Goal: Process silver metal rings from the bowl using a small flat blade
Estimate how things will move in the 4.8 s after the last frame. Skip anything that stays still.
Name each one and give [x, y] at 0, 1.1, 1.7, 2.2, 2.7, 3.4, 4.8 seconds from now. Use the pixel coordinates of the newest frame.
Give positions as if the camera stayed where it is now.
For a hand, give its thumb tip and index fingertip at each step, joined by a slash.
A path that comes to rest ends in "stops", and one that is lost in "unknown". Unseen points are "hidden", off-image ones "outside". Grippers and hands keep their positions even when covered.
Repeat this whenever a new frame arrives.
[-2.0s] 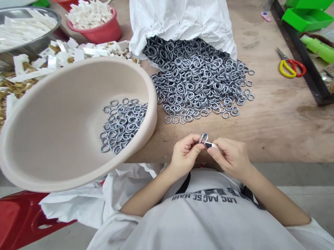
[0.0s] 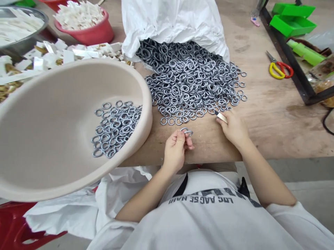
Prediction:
small flat blade with white handle: [221, 117] [206, 145] [201, 115] [209, 121] [213, 137] [205, 146] [215, 135]
stack of silver metal rings: [186, 132] [198, 141] [178, 131] [182, 129] [198, 139] [195, 141] [198, 142]
left hand: [183, 130]/[187, 136] [202, 147]/[202, 146] [181, 135]/[183, 136] [188, 133]/[189, 130] [203, 145]/[202, 143] [203, 148]/[198, 149] [205, 149]/[205, 146]
right hand: [219, 118]/[219, 119] [205, 149]/[208, 152] [200, 118]/[201, 116] [207, 124]/[206, 123] [202, 142]/[206, 140] [204, 151]/[208, 156] [206, 134]/[207, 138]

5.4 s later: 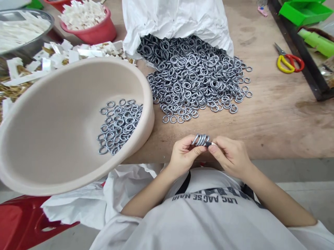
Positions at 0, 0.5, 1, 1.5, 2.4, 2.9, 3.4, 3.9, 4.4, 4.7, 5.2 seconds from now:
small flat blade with white handle: [211, 144] [217, 110] [214, 130] [218, 131] [219, 119] [221, 118] [219, 124] [212, 132] [210, 140] [210, 142] [227, 110]
stack of silver metal rings: [201, 140] [188, 135] [197, 137] [202, 140] [197, 140] [181, 129] [198, 134] [199, 137] [197, 136] [198, 137] [190, 135]
left hand: [208, 147]/[206, 144] [194, 140]/[194, 138] [207, 148]/[205, 139] [210, 148]/[208, 144] [205, 148]/[202, 146] [192, 134]/[189, 132] [208, 141]/[205, 138] [209, 146]/[205, 143] [206, 143]/[204, 141] [206, 143]/[205, 139] [200, 143]/[197, 138]
right hand: [210, 148]/[215, 155] [214, 114]/[217, 111] [204, 133]/[209, 140] [212, 132]/[208, 137] [217, 119]/[218, 125] [214, 122]/[214, 124] [210, 128]/[212, 127] [204, 136]/[205, 133] [210, 144]/[210, 145] [209, 145]/[212, 150] [219, 115]/[224, 115]

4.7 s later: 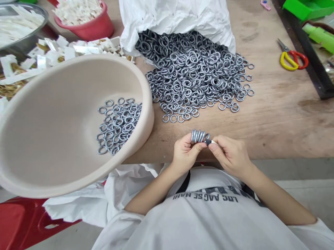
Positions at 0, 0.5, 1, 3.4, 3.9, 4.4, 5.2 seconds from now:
small flat blade with white handle: [211, 142] [229, 109] [224, 112] [240, 110] [243, 112] [228, 124] [213, 141]
stack of silver metal rings: [199, 137] [191, 135] [187, 129] hidden hidden hidden hidden
stack of silver metal rings: hidden hidden hidden hidden [232, 115] [217, 131] [207, 137]
left hand: [208, 143]/[206, 139] [201, 144]/[198, 138] [194, 133]/[193, 131] unknown
right hand: [211, 145]/[213, 150] [221, 114]/[225, 114] [221, 115]/[222, 110] [235, 112]/[237, 109] [236, 113]/[234, 117] [221, 126]/[219, 130] [212, 142]/[214, 145]

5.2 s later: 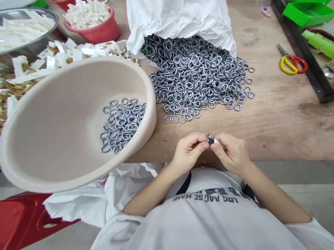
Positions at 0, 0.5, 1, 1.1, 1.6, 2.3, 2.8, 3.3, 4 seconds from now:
small flat blade with white handle: [214, 141] [212, 126] [202, 116] [205, 113] [215, 136] [207, 143] [205, 119] [211, 130] [209, 146]
stack of silver metal rings: [208, 138] [206, 152] [171, 132] [174, 130] [199, 137] [200, 138] [181, 135] [196, 136] [199, 140]
left hand: [209, 144]/[209, 146] [203, 157]/[205, 159] [171, 135]/[179, 139] [177, 134]/[182, 136] [202, 144]/[205, 143] [203, 145]/[201, 146] [186, 142]/[186, 142] [200, 144]/[202, 141] [205, 148]/[201, 150]
right hand: [212, 142]/[215, 145] [210, 128]/[214, 136] [199, 117]/[201, 116] [200, 118]/[201, 119] [205, 139]/[205, 138] [204, 148]/[214, 154] [203, 122]/[204, 116] [202, 133]/[203, 137] [206, 149]/[214, 153]

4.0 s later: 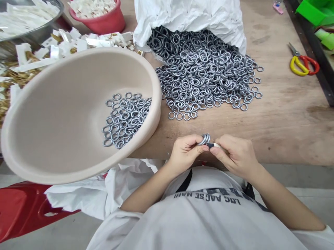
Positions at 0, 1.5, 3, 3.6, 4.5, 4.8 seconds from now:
small flat blade with white handle: [214, 145] [208, 130] [200, 116] [221, 132] [217, 128] [190, 118]
stack of silver metal rings: [205, 139] [200, 140] [173, 133] [204, 139] [203, 148] [172, 136]
left hand: [211, 147]/[206, 149] [200, 146]/[203, 144] [180, 137]/[181, 137] [209, 146]/[211, 143] [204, 151]/[207, 148] [181, 139]/[180, 139]
right hand: [212, 148]/[219, 153] [203, 132]/[209, 143] [196, 120]/[199, 122] [208, 136]/[212, 135] [216, 131]/[219, 140] [188, 123]/[189, 118]

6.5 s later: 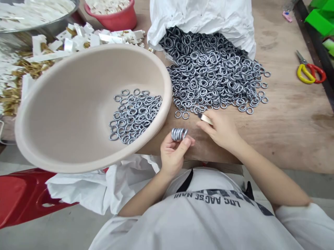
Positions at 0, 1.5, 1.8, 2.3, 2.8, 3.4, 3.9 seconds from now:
small flat blade with white handle: [205, 119] [220, 146] [214, 144] [210, 143] [208, 124] [206, 129] [229, 142]
stack of silver metal rings: [179, 134] [209, 141] [204, 140] [197, 139] [190, 138] [184, 132] [212, 140]
left hand: [190, 140]/[189, 138] [213, 148]/[215, 144] [207, 147]/[208, 146] [200, 145]/[202, 146] [195, 149]/[196, 147] [194, 142]/[191, 133] [220, 149]/[218, 145]
right hand: [200, 124]/[202, 122] [218, 149]/[226, 156] [214, 145]/[219, 152] [207, 147]/[216, 154] [204, 127]/[210, 134] [199, 132]/[203, 135] [223, 142]/[220, 143]

